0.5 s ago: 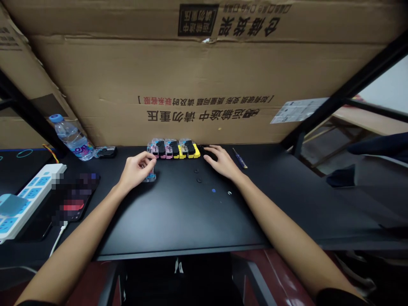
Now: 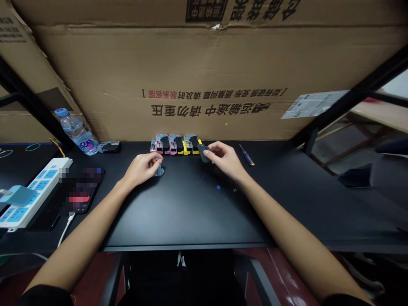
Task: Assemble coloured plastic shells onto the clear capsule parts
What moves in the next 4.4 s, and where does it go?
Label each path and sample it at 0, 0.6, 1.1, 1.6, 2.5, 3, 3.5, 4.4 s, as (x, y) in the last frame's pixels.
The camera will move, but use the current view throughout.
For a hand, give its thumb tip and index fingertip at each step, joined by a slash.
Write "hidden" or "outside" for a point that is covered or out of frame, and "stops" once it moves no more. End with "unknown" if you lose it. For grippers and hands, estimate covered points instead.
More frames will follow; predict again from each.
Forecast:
black plastic shell: (204, 154) (177, 173) (176, 173) (178, 174) (178, 176) (179, 173) (178, 171) (175, 174)
left hand: (161, 162)/(163, 161) (180, 184)/(180, 163) (179, 186)/(178, 164) (179, 187)/(180, 164) (180, 189)/(183, 167) (179, 174)/(179, 165) (180, 181)/(183, 158) (178, 184)/(178, 165)
right hand: (201, 153)/(207, 153) (195, 161)/(193, 160) (194, 168)/(197, 169) (186, 170)/(183, 166) (181, 172)/(186, 164) (184, 175)/(177, 167) (181, 174)/(182, 176) (190, 166)/(189, 171)

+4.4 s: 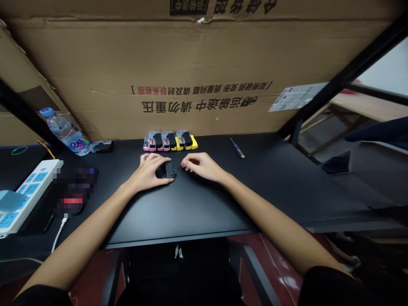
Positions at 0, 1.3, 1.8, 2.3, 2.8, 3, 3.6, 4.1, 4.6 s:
clear plastic capsule with red and blue parts: hidden hidden (158, 166) (152, 163) (157, 164) (161, 164) (164, 163) stops
black plastic shell: (169, 170) (171, 170) (175, 166) (179, 167) (179, 170) (178, 168) stops
left hand: (173, 180)/(172, 161) (173, 178)/(176, 159) (171, 178)/(171, 151) (160, 172)/(151, 152) (163, 175)/(160, 155) (166, 172)/(164, 155) (168, 171)/(167, 154) (169, 172)/(167, 151) (169, 171)/(167, 151)
right hand: (183, 162)/(183, 167) (174, 172)/(177, 165) (177, 169)/(180, 163) (187, 163)/(180, 163) (181, 175)/(174, 167) (181, 167)/(177, 163) (180, 160)/(176, 159) (178, 167)/(175, 160) (177, 169)/(173, 162)

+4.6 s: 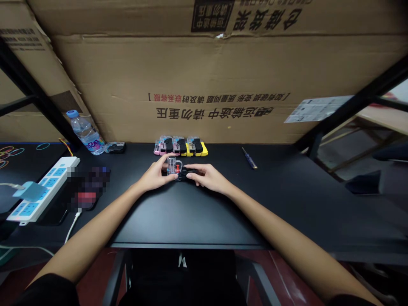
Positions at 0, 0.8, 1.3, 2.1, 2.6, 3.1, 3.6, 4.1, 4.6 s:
clear plastic capsule with red and blue parts: (175, 167) (175, 168) (176, 168) (176, 168) (175, 167) (176, 164) (178, 159) stops
black plastic shell: (185, 173) (185, 173) (185, 173) (184, 173) (184, 171) (187, 166) (184, 167) (185, 162) (187, 162)
left hand: (178, 176)/(177, 156) (180, 178)/(177, 157) (180, 179)/(178, 158) (180, 179)/(179, 159) (180, 177)/(178, 159) (175, 162)/(175, 154) (180, 168)/(176, 171) (178, 168)/(174, 172) (178, 165)/(174, 171)
right hand: (186, 175)/(182, 167) (185, 175)/(182, 167) (185, 175)/(181, 167) (185, 174)/(181, 167) (183, 176)/(182, 167) (187, 174)/(185, 162) (186, 168)/(185, 173) (187, 165)/(188, 172) (187, 164)/(189, 172)

